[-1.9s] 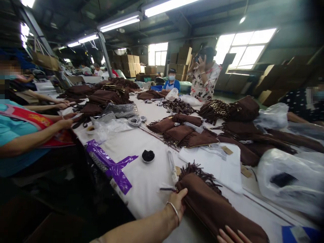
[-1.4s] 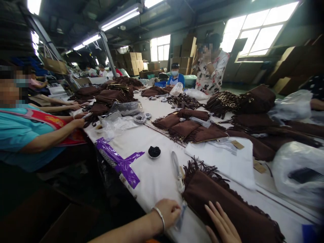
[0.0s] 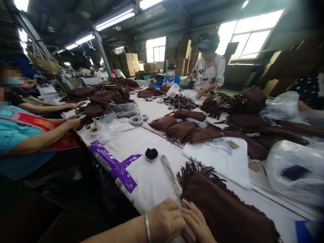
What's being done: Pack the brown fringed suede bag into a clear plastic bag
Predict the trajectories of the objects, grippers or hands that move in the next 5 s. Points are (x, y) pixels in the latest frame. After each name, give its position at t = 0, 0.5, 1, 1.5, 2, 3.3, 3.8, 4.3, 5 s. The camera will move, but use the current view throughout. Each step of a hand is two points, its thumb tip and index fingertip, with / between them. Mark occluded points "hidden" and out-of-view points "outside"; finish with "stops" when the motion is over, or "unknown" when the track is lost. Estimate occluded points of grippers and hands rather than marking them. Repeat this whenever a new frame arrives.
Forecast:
brown fringed suede bag: (225, 208) (225, 208) (225, 208) (225, 208) (225, 208) (228, 209) (221, 205) (227, 210) (223, 218)
left hand: (185, 233)/(187, 237) (168, 172)/(175, 173) (180, 207)/(181, 198) (191, 203)/(191, 200) (176, 194)/(175, 195) (172, 191)/(172, 199) (186, 176)/(200, 185) (197, 193)/(199, 182) outside/(255, 242)

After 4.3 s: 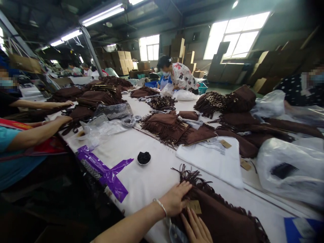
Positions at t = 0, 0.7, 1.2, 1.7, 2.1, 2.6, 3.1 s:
brown fringed suede bag: (220, 215) (225, 227) (229, 229) (225, 226) (215, 222) (214, 214) (214, 203)
left hand: (191, 199)/(193, 187) outside outside outside (178, 185)/(177, 181) (183, 173)/(182, 182) (212, 177)/(211, 187)
right hand: (191, 234)/(184, 215) outside outside outside/(258, 241) (228, 238)/(227, 218) unknown

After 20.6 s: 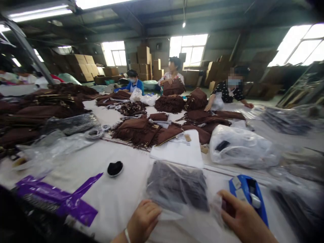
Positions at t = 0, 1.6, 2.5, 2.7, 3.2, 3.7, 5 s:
brown fringed suede bag: (177, 186) (179, 186) (181, 207) (185, 212) (180, 204) (182, 202) (178, 205)
clear plastic bag: (178, 197) (178, 204) (179, 217) (183, 219) (179, 211) (181, 209) (178, 211)
piece of clear tape: hidden hidden hidden hidden hidden (268, 230) (199, 186)
left hand: (157, 218)/(163, 214) (136, 239)/(155, 219) (153, 193)/(151, 183) (172, 209)/(168, 207) (171, 203)/(167, 204) (171, 204)/(167, 204) (169, 206)/(166, 205)
right hand: (214, 211)/(215, 212) outside/(204, 229) outside/(209, 239) outside/(210, 242) (282, 233)/(266, 228) (288, 239)/(277, 225) (200, 201)/(198, 178)

